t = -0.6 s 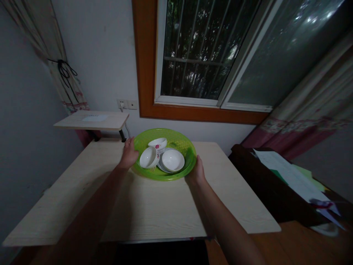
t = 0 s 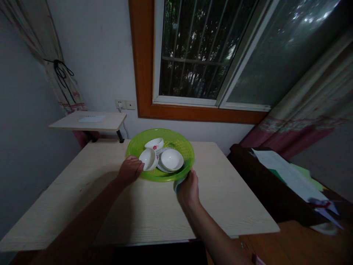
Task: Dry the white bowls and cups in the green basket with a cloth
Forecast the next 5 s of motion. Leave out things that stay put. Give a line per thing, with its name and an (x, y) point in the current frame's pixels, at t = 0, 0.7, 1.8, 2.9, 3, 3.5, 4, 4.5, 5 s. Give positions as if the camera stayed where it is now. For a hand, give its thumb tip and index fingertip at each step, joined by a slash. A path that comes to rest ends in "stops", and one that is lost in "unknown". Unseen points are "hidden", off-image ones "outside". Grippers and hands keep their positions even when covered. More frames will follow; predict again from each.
light blue cloth: (178, 183) hidden (178, 180) (176, 181) (176, 181) (177, 182) (179, 183) (185, 175) (178, 180)
left hand: (143, 164)/(141, 170) (153, 183)/(151, 177) (153, 182)/(150, 177) (165, 183)/(164, 179) (169, 181)/(168, 178) (151, 182)/(156, 176) (171, 182)/(173, 176) (155, 183)/(159, 178) (173, 182)/(174, 176)
right hand: (191, 168)/(185, 161) (196, 156)/(187, 151) (194, 163)/(185, 158) (191, 165)/(184, 159) (191, 165)/(183, 160) (196, 158)/(187, 154) (193, 169)/(187, 163) (196, 160)/(188, 156) (193, 165)/(187, 161)

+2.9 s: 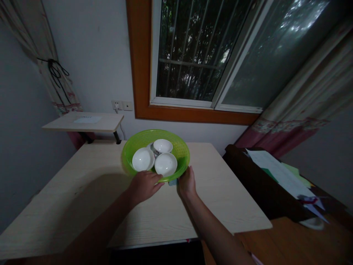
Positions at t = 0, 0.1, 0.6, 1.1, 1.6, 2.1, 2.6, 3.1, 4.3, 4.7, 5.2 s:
light blue cloth: (173, 182) (173, 182) (175, 183) (177, 184) (182, 175) (176, 181) (178, 177) (172, 184) (179, 176) (172, 185) (178, 178)
left hand: (163, 183)/(162, 180) (167, 182)/(166, 178) (149, 183)/(154, 177) (169, 182)/(170, 176) (153, 184)/(156, 179) (171, 182)/(172, 177) (147, 183)/(148, 178) (166, 183)/(165, 179) (145, 183)/(148, 177) (159, 185)/(159, 181) (143, 184)/(147, 178)
right hand: (189, 165)/(181, 160) (188, 165)/(181, 160) (193, 159)/(185, 155) (190, 170)/(184, 163) (193, 161)/(185, 156) (191, 166)/(184, 161) (193, 161)/(185, 158) (188, 170)/(182, 164) (191, 163)/(183, 158) (185, 171)/(180, 166) (190, 166)/(183, 162)

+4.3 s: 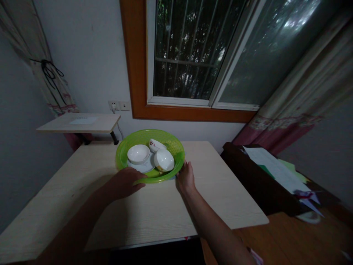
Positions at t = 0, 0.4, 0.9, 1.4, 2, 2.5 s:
light blue cloth: (177, 174) (170, 184) (176, 177) (167, 187) (169, 182) (166, 184)
left hand: (143, 183)/(146, 177) (157, 185)/(157, 181) (141, 184)/(144, 178) (162, 186)/(159, 182) (146, 187)/(146, 182) (154, 181)/(154, 181)
right hand: (188, 162)/(180, 157) (183, 170)/(177, 164) (188, 165)/(180, 161) (181, 173)/(176, 168) (184, 167)/(178, 163) (181, 170)/(176, 164)

